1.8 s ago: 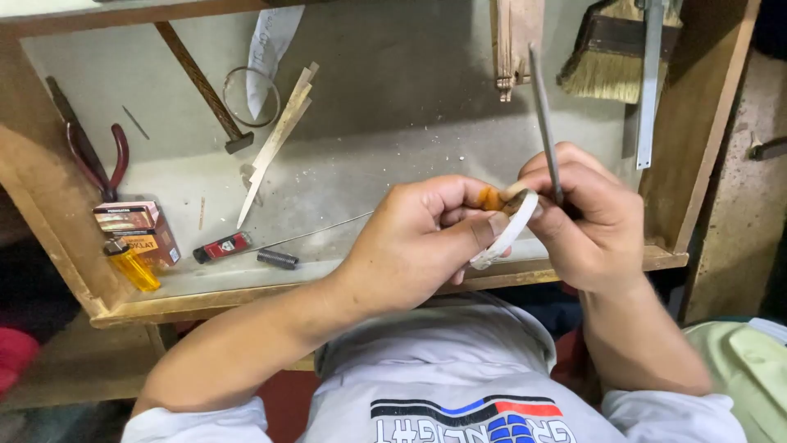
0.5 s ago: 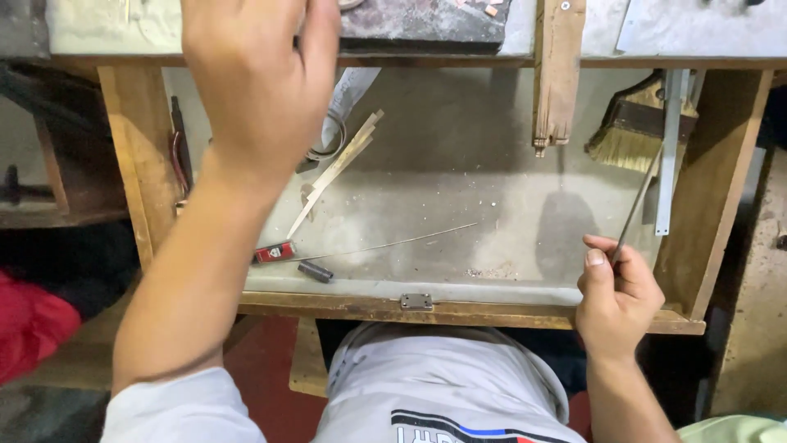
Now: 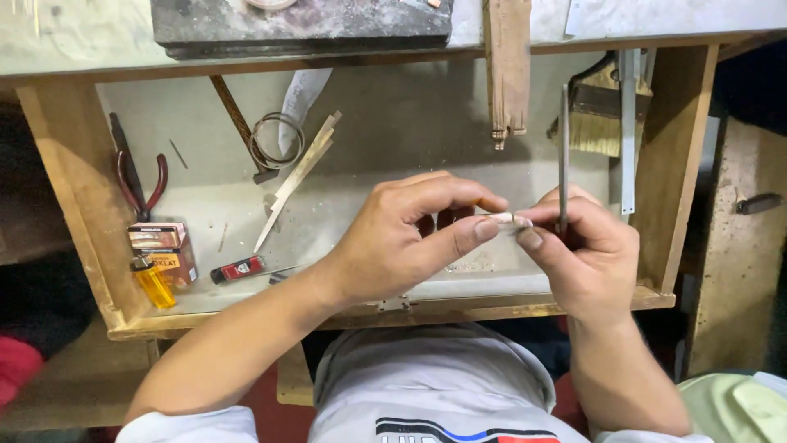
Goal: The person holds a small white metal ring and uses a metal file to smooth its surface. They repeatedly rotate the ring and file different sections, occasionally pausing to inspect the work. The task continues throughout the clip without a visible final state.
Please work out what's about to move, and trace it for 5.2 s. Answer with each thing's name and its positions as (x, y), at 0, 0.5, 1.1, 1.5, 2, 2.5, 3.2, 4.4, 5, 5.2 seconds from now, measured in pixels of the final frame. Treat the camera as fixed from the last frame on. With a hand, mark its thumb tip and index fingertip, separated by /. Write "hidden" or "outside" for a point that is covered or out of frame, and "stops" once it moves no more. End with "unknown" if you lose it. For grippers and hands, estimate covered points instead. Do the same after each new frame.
metal file with red handle: (564, 162) (567, 84) (530, 141) (508, 157) (508, 151) (518, 99) (517, 115) (518, 95) (511, 134) (517, 93)
white metal ring: (510, 221) (509, 148) (500, 139) stops
left hand: (490, 224)/(501, 208) (489, 150)/(483, 141) (491, 145)/(485, 138) (492, 147)/(484, 142) (491, 141)/(481, 147) (490, 142)/(480, 151) (490, 143)/(479, 152) stops
right hand: (524, 229)/(525, 217) (521, 153)/(526, 170) (520, 206)/(493, 211) (505, 220)/(479, 230) (503, 208)/(479, 218) (509, 184)/(484, 196) (505, 194)/(480, 205) (507, 179)/(486, 193) (505, 199)/(483, 211) (507, 177)/(488, 190)

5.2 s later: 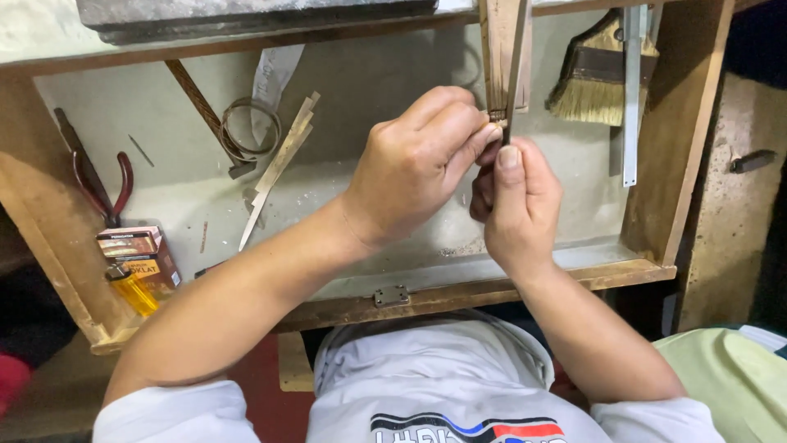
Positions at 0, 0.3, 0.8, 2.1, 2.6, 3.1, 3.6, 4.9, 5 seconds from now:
metal file with red handle: (515, 64) (513, 69) (508, 115) (649, 175) (640, 103) (575, 59) (544, 192) (546, 152) (538, 108)
white metal ring: (498, 124) (496, 125) (499, 124) (525, 208) (524, 207) (505, 129) (506, 129) (512, 84) (510, 78)
left hand: (486, 127)/(471, 140) (489, 126)/(473, 137) (489, 125)/(470, 138) (497, 195)/(505, 210) (500, 182)/(494, 195) (495, 137)/(490, 133) (489, 128)/(480, 128) (490, 89)/(478, 94) (494, 90)/(483, 91)
right hand: (506, 160)/(485, 174) (506, 164)/(483, 177) (501, 188)/(478, 200) (592, 254)/(571, 244) (565, 213)/(546, 209) (519, 135)/(518, 157) (546, 261)/(522, 260) (532, 227)/(515, 203) (524, 192)/(522, 155)

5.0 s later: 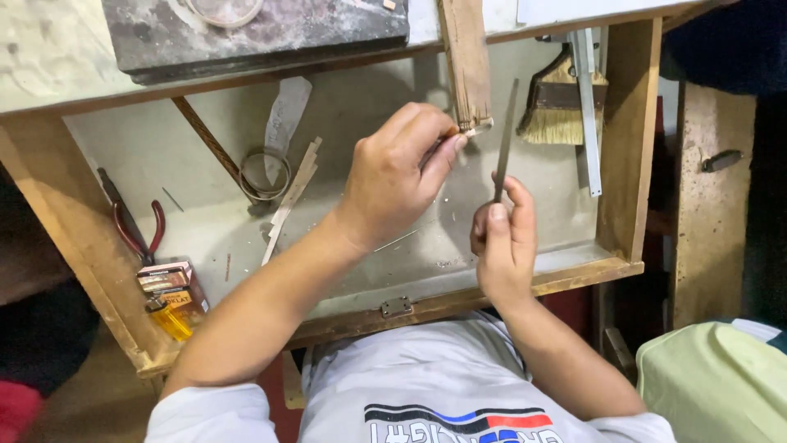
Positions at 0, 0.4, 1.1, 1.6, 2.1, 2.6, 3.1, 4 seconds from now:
metal file with red handle: (505, 143) (479, 134) (486, 150) (480, 151) (481, 153) (482, 143) (483, 142) (482, 115)
right hand: (500, 212)/(496, 181) (476, 203)/(487, 163) (491, 212)/(494, 173) (485, 215)/(488, 178) (484, 216)/(487, 179) (488, 211)/(491, 174) (488, 207)/(492, 169) (482, 198)/(492, 159)

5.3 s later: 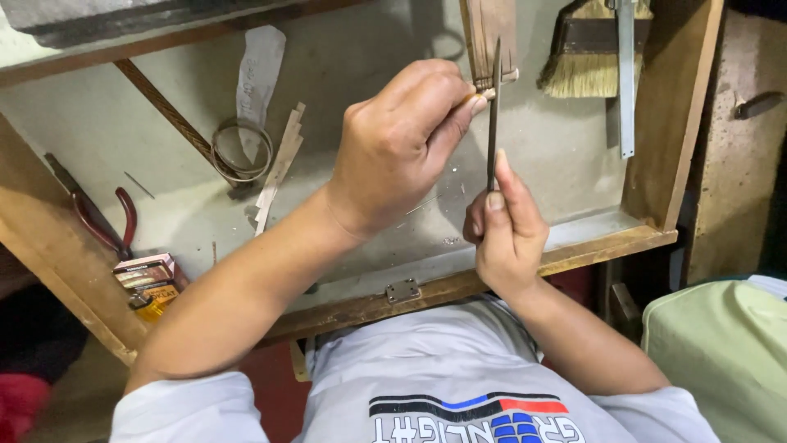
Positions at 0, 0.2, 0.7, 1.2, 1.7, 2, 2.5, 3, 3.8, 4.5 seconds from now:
metal file with red handle: (494, 117) (500, 85) (494, 132) (496, 92) (495, 130) (497, 160) (671, 126) (655, 91) (500, 80) (503, 58)
white metal ring: (488, 91) (492, 90) (492, 93) (491, 92) (490, 92) (493, 93) (514, 192) (521, 192) (486, 96) (487, 90)
left hand: (478, 96)/(463, 104) (479, 96)/(467, 104) (479, 96)/(464, 104) (479, 96)/(467, 104) (478, 95)/(463, 106) (476, 101)/(465, 102) (477, 179)/(477, 187) (488, 168)/(483, 171) (474, 100)/(467, 99) (477, 96)/(464, 98)
right hand: (495, 195)/(506, 154) (497, 175)/(509, 133) (497, 204)/(506, 164) (497, 187)/(508, 145) (499, 201)/(508, 162) (510, 234)/(517, 196) (596, 231)/(572, 201) (579, 190)/(561, 194) (496, 168)/(472, 179) (493, 160)/(468, 174)

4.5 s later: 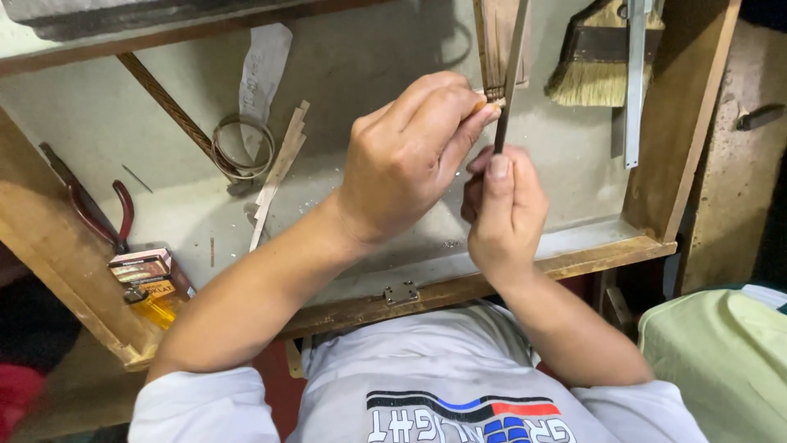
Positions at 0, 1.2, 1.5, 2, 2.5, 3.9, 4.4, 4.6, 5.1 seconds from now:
metal file with red handle: (513, 68) (514, 53) (513, 57) (507, 88) (505, 104) (671, 169) (588, 121) (536, 139) (545, 131)
white metal ring: (497, 102) (493, 107) (493, 109) (494, 108) (495, 105) (515, 226) (524, 258) (496, 242) (475, 129)
left hand: (486, 107)/(474, 109) (485, 112)/(472, 110) (484, 111)/(473, 109) (486, 109)/(473, 107) (487, 110)/(472, 112) (494, 226)/(501, 234) (505, 242)/(505, 230) (495, 238)/(516, 203) (488, 117)/(459, 111)
right hand: (499, 170)/(473, 182) (497, 153)/(471, 163) (499, 152)/(475, 164) (498, 173)/(473, 182) (493, 186)/(469, 193) (579, 246)/(564, 233) (522, 224)/(525, 226) (530, 210)/(517, 214) (573, 205)/(581, 172)

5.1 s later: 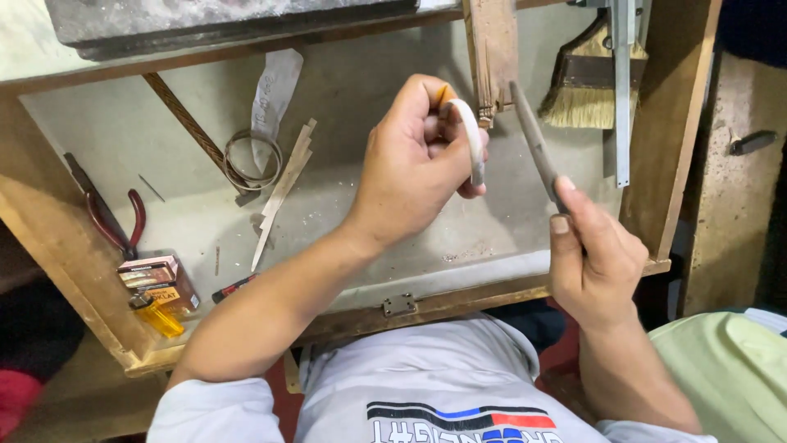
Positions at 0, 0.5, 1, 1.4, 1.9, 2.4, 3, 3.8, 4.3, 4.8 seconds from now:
metal file with red handle: (536, 148) (516, 147) (510, 137) (620, 65) (602, 107) (564, 98) (582, 80) (498, 115) (501, 109) (504, 99)
white metal ring: (467, 143) (473, 118) (475, 136) (470, 145) (473, 197) (507, 191) (486, 119) stops
left hand: (480, 132)/(453, 126) (476, 112)/(460, 111) (482, 135)/(450, 122) (497, 138)/(453, 130) (502, 176)/(475, 165) (476, 164)/(492, 153) (478, 128)/(469, 118) (479, 121)/(467, 125) stops
right hand: (563, 218)/(570, 186) (575, 203)/(557, 180) (567, 191)/(549, 169) (603, 176)/(611, 134) (550, 210)/(548, 199) (519, 192)/(532, 198) (546, 169)/(516, 166) (489, 199)/(507, 153) (488, 197)/(507, 152) (491, 190)/(508, 144)

